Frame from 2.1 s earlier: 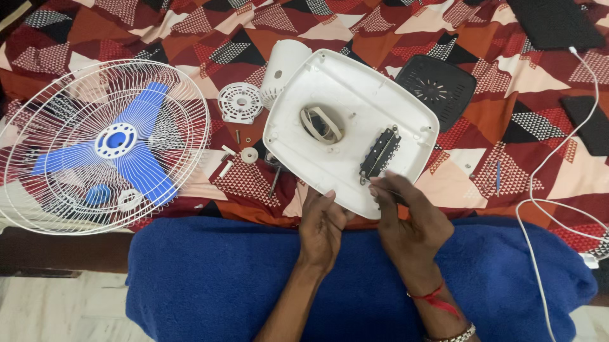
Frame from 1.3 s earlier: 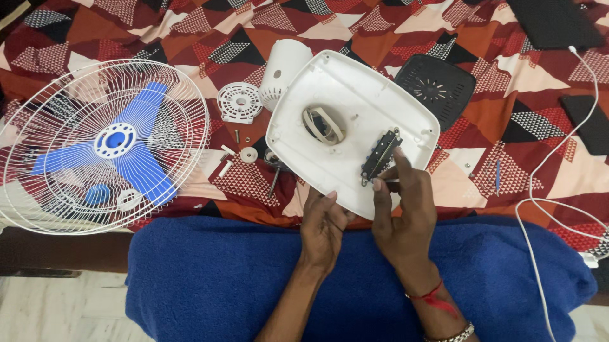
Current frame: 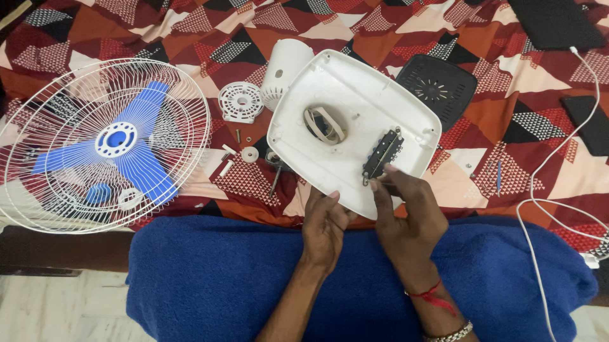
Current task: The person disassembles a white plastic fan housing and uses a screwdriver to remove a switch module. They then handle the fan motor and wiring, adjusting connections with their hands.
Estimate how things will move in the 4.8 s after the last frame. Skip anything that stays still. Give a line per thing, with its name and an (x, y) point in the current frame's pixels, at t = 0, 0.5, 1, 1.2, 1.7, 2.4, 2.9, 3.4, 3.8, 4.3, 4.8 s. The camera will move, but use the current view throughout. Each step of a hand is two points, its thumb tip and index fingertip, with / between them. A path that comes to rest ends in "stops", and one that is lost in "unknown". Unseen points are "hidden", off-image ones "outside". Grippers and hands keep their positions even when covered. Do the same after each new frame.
small blue screwdriver: (388, 183) (386, 187) (390, 182) (389, 187) (385, 189) (383, 187) (382, 188) (383, 190) (417, 181) (407, 196) hidden
small metal screw: hidden hidden hidden hidden (363, 173) (363, 173) (364, 174) (365, 176) (391, 168) hidden hidden
right hand: (374, 183)/(389, 166) (379, 183)/(386, 165) (378, 180)/(391, 165) (380, 180)/(383, 170) (378, 185)/(373, 177) (365, 187)/(374, 176) (366, 182)/(373, 179) (368, 187)/(371, 171) (395, 172)/(399, 161) (383, 203)/(401, 203) (386, 208)/(396, 201)

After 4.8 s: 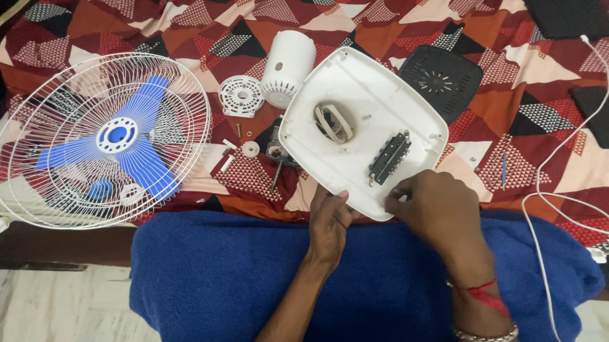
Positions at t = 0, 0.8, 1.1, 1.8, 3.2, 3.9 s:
white plastic fan base housing: (364, 133) (358, 131) (358, 131) (358, 132) (353, 142) (334, 108)
small blue screwdriver: hidden hidden hidden hidden (419, 145) (379, 156)
small metal screw: hidden (460, 169) (498, 167) (477, 183) hidden hidden
left hand: (343, 192)/(352, 173) (335, 190)/(346, 174) (338, 190)/(348, 178) (336, 191)/(345, 174) (317, 189)/(327, 167) (337, 181)/(330, 161)
right hand: (388, 203)/(399, 196) (475, 169)/(472, 158) (503, 167)/(508, 161) (478, 183)/(484, 178) (418, 152)/(422, 147) (376, 163)/(383, 165)

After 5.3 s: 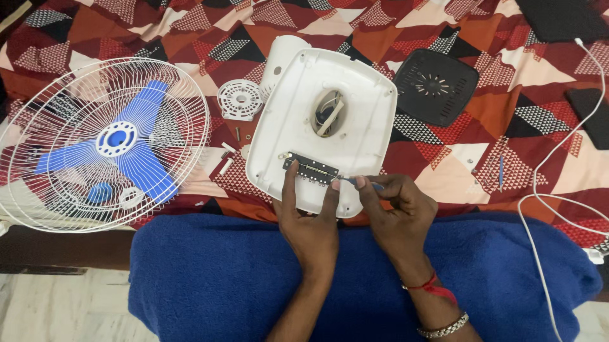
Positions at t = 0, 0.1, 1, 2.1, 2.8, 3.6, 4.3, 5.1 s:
left hand: (338, 184)/(296, 160) (337, 184)/(297, 160) (340, 185)/(299, 161) (342, 187)/(303, 162) (342, 187)/(302, 163) (339, 188)/(301, 162) (335, 185)/(301, 164) (341, 188)/(308, 164)
right hand: (362, 182)/(377, 198) (362, 180)/(377, 197) (361, 180)/(372, 177) (350, 181)/(360, 171) (354, 181)/(388, 164) (358, 181)/(358, 171) (362, 182)/(363, 168) (363, 182)/(359, 174)

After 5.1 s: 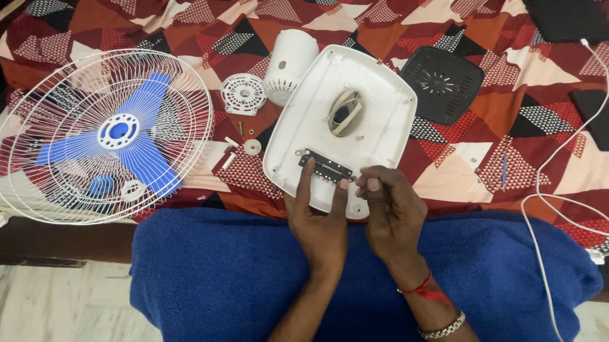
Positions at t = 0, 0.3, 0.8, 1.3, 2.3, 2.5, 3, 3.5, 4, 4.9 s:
right hand: (369, 179)/(365, 170) (371, 175)/(379, 158) (373, 189)/(365, 187) (373, 180)/(370, 170) (371, 180)/(369, 168) (364, 184)/(370, 169) (362, 181)/(365, 166) (370, 181)/(368, 169) (374, 174)/(380, 163) (377, 179)/(372, 173)

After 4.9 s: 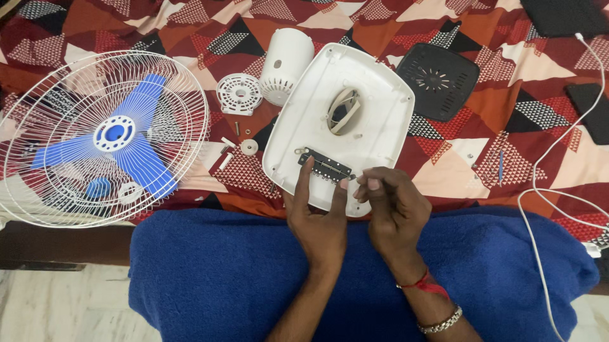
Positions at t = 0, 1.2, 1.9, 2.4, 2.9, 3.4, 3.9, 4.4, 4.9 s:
white plastic fan base housing: (339, 129) (355, 137) (350, 134) (354, 136) (360, 138) stops
small blue screwdriver: (372, 180) (379, 193) (375, 188) (377, 192) stops
left hand: (345, 185)/(312, 157) (357, 193)/(329, 165) (352, 188)/(322, 162) (354, 189)/(326, 163) (357, 194)/(332, 164) stops
right hand: (371, 177)/(366, 171) (388, 188)/(375, 184) (376, 188)/(381, 199) (381, 200)/(383, 209) (388, 189)/(389, 211) (379, 192)/(386, 194) (389, 186)/(389, 213) (380, 193)/(385, 196) (386, 189)/(385, 208)

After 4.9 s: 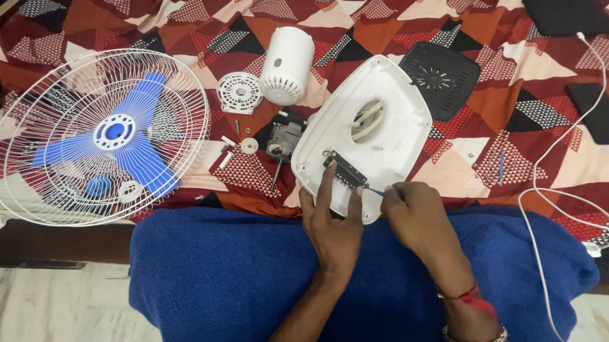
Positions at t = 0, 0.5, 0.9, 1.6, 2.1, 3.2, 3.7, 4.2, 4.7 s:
right hand: (388, 188)/(387, 207) (375, 194)/(381, 204) (379, 190)/(378, 189) (375, 186)/(372, 191) (383, 194)/(376, 184) (378, 187)/(395, 160) (379, 188)/(397, 165) (377, 187)/(393, 164) (380, 186)/(382, 175)

